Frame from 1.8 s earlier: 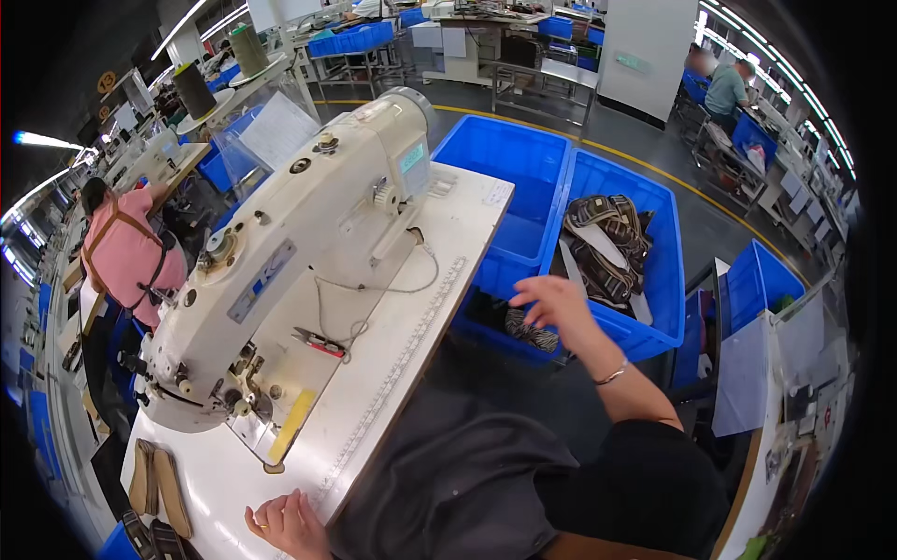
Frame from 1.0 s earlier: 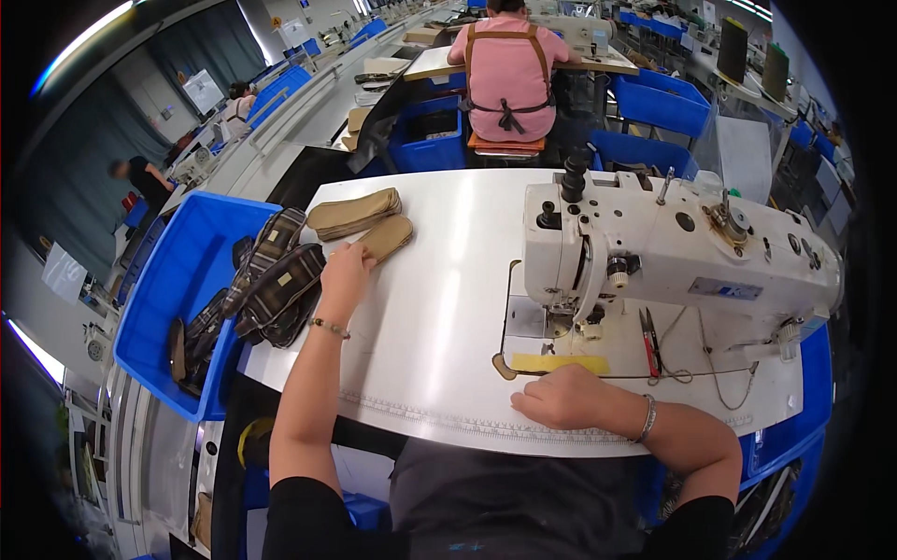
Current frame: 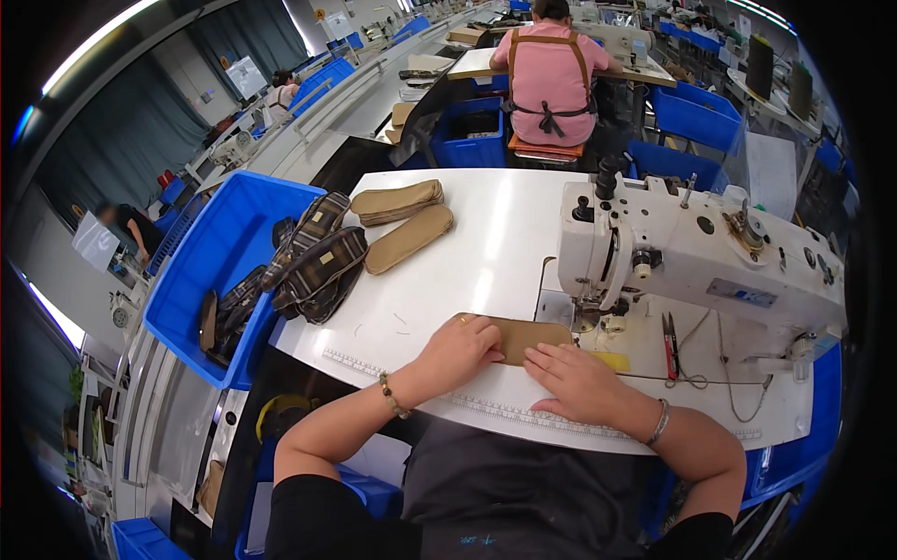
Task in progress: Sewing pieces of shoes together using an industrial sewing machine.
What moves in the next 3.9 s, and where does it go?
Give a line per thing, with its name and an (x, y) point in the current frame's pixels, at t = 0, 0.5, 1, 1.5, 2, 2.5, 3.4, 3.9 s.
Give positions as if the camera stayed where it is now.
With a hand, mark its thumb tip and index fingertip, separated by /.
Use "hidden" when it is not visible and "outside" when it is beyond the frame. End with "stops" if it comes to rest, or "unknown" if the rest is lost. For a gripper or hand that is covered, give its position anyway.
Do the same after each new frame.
dark plaid zippered fabric upper: (321, 266) (320, 235) (462, 310) (527, 442) (527, 417) (534, 432) (537, 421) (532, 425)
left hand: (496, 354)/(491, 343) (323, 254)/(307, 247) (425, 317)/(442, 292) (395, 440)/(492, 427) (534, 417)/(531, 395) (534, 430)/(538, 418) (533, 406)/(544, 404) (531, 428)/(541, 422)
right hand: (536, 403)/(531, 364) (535, 404)/(534, 359) (530, 420)/(522, 382) (548, 392)/(535, 390) (545, 389)/(538, 398) (538, 401)/(541, 411) (547, 400)/(555, 408) (544, 409)/(552, 415)

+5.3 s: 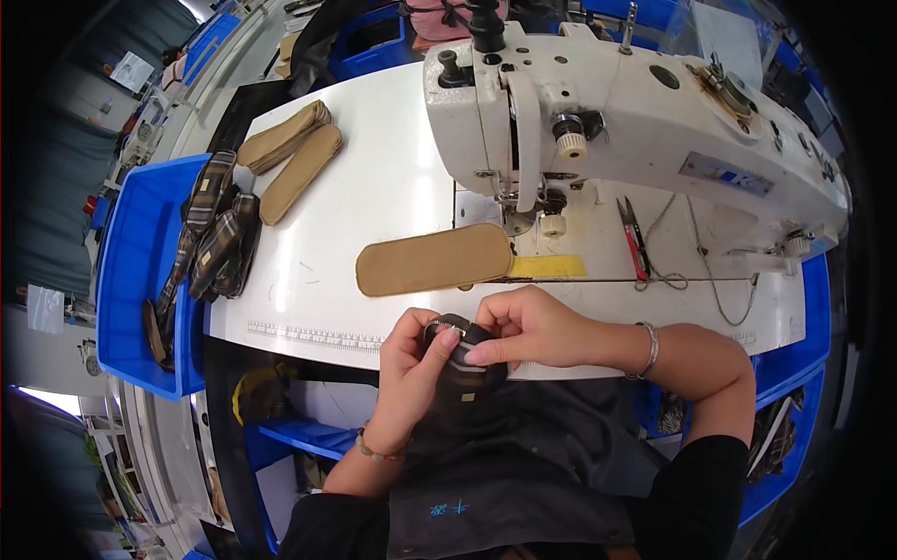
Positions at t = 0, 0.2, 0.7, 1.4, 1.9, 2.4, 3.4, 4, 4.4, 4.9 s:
tan oval fabric piece: (433, 259) (433, 259) (433, 259) (433, 259) (433, 259) (369, 235) (381, 236) (382, 234) (383, 235) (385, 207)
dark plaid zippered fabric upper: (464, 361) (464, 364) (465, 378) (432, 372) (433, 270) (433, 270) (437, 280) (442, 283) (443, 286) (440, 249)
left hand: (455, 333)/(449, 329) (473, 362)/(469, 351) (477, 386)/(482, 370) (423, 337)/(426, 343) (486, 230)/(472, 225) (501, 234)/(481, 228) (489, 243)/(481, 231) (497, 245)/(473, 228) (495, 243)/(469, 230) (484, 214)/(493, 195)
right hand: (471, 365)/(484, 353) (476, 363)/(491, 363) (475, 359)/(488, 368) (483, 363)/(488, 345) (484, 318)/(484, 277) (498, 319)/(484, 288) (519, 297)/(515, 277) (519, 308)/(514, 280) (518, 309)/(512, 279) (521, 276)/(521, 265)

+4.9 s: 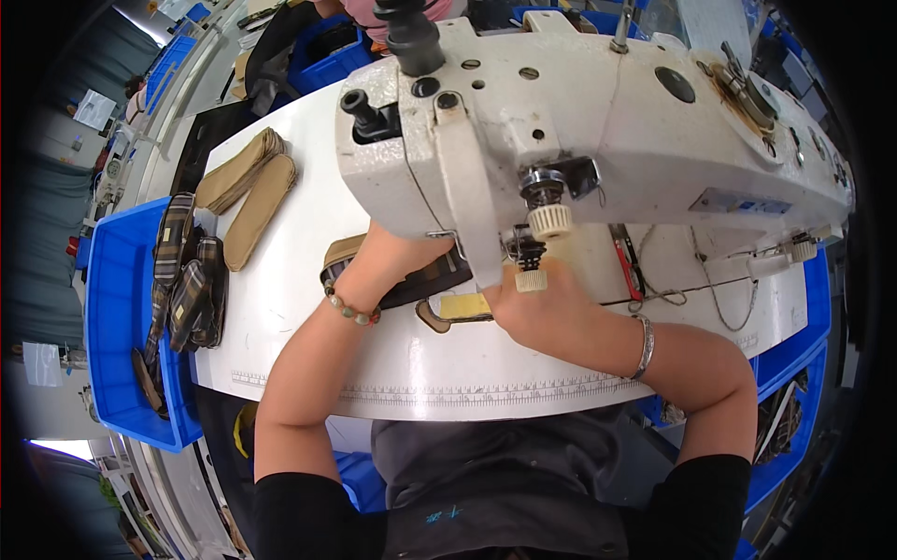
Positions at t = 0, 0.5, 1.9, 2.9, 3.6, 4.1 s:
tan oval fabric piece: (345, 249) (344, 243) (339, 236) (330, 259) (369, 309) (396, 342)
dark plaid zippered fabric upper: (412, 283) (412, 273) (335, 265) (329, 277) (407, 332) (427, 339)
left hand: (456, 238)/(463, 214) (470, 220)/(469, 184) (446, 259)/(458, 246) (454, 250)/(457, 221) (455, 257)/(449, 221) (444, 261)/(432, 240)
right hand: (502, 303)/(501, 290) (507, 302)/(493, 277) (507, 300)/(487, 275) (509, 305)/(487, 272) (501, 312)/(505, 309) (492, 320)/(501, 314)

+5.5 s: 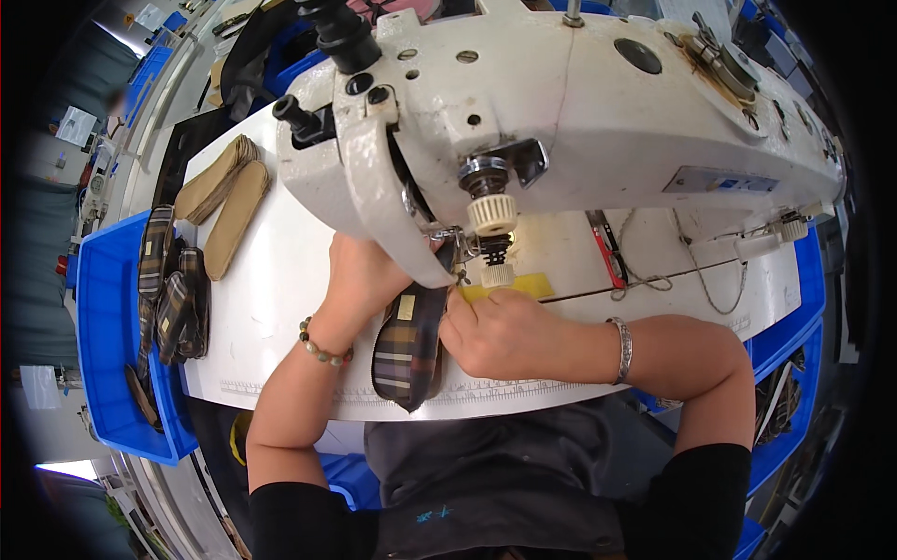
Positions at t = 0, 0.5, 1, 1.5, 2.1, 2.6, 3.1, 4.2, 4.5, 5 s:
dark plaid zippered fabric upper: (412, 340) (428, 360) (435, 343) (438, 336) (441, 325) (442, 309) (440, 308) (444, 282) (446, 261) (447, 274)
left hand: (422, 246)/(409, 233) (432, 290)/(451, 272) (421, 319)/(444, 288) (425, 321)/(449, 284) (425, 293)/(449, 266) (402, 344)/(436, 288) (410, 325)/(445, 295) (411, 297)/(437, 268) (408, 285)/(436, 265) (412, 276)/(424, 263)
right hand: (467, 333)/(466, 313) (471, 337)/(471, 316) (474, 341)/(473, 313) (472, 357)/(468, 330) (476, 331)/(470, 306) (477, 331)/(483, 313) (477, 353)/(485, 335) (474, 322)/(481, 314) (476, 289)/(473, 278) (470, 290)/(473, 284)

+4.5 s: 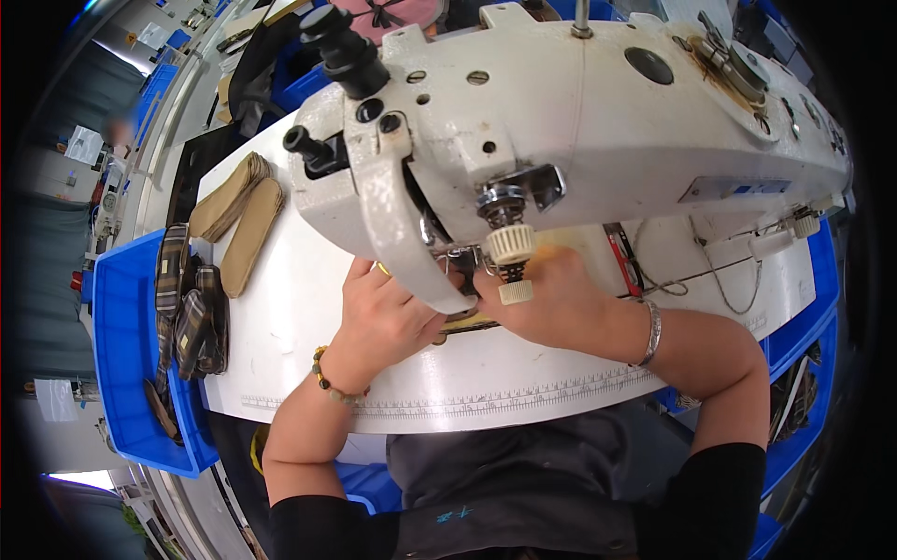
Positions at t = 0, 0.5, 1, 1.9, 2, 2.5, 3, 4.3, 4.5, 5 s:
dark plaid zippered fabric upper: (462, 273) (464, 286) (465, 299) (460, 314) (459, 320) hidden hidden (448, 273) stops
left hand: (426, 297)/(453, 278) (429, 289)/(441, 275) (440, 290)/(446, 280) (461, 307)/(468, 284) (458, 310)/(465, 288) (454, 310)/(462, 289) (457, 300)/(461, 281) (454, 279)/(452, 246) stops
right hand: (493, 300)/(489, 288) (487, 300)/(490, 294) (487, 287)/(481, 279) (497, 318)/(504, 312) (507, 334)/(512, 328) (504, 347)/(491, 320) (500, 338)/(481, 308) (508, 309)/(476, 278) (502, 302)/(478, 273) (510, 310)/(487, 281)

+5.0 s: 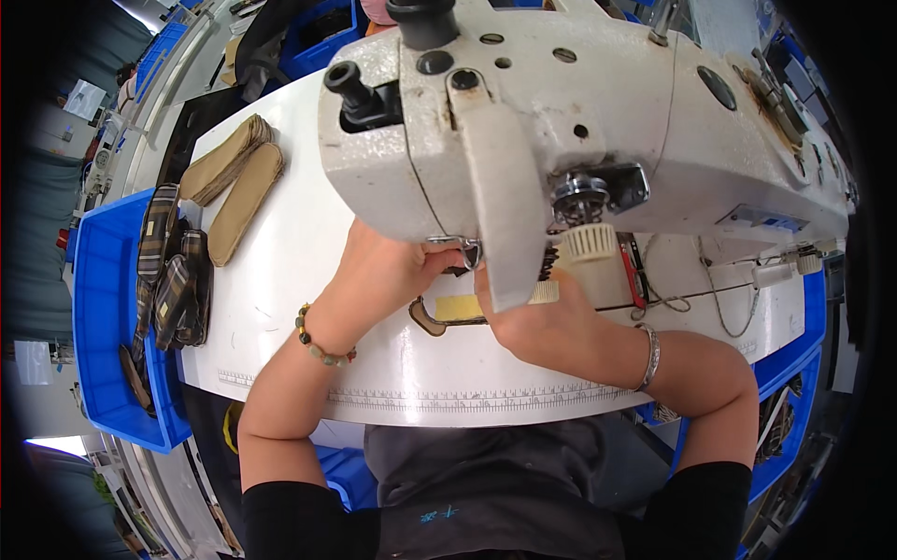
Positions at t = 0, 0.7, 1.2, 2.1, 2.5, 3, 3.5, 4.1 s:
dark plaid zippered fabric upper: (451, 263) hidden hidden (327, 250) (328, 256) (326, 257) (421, 284) (338, 267)
left hand: (454, 266)/(459, 236) (420, 251)/(416, 199) (442, 256)/(437, 217) (437, 246)/(435, 231) (439, 256)/(425, 208) (447, 261)/(438, 227) (409, 260)/(436, 250) (442, 278)/(459, 270)
right hand: (510, 307)/(491, 274) (500, 316)/(505, 310) (500, 313)/(506, 308) (490, 319)/(497, 316) (493, 316)/(499, 311) (493, 310)/(497, 304) (484, 299)/(472, 276) (484, 311)/(473, 296)

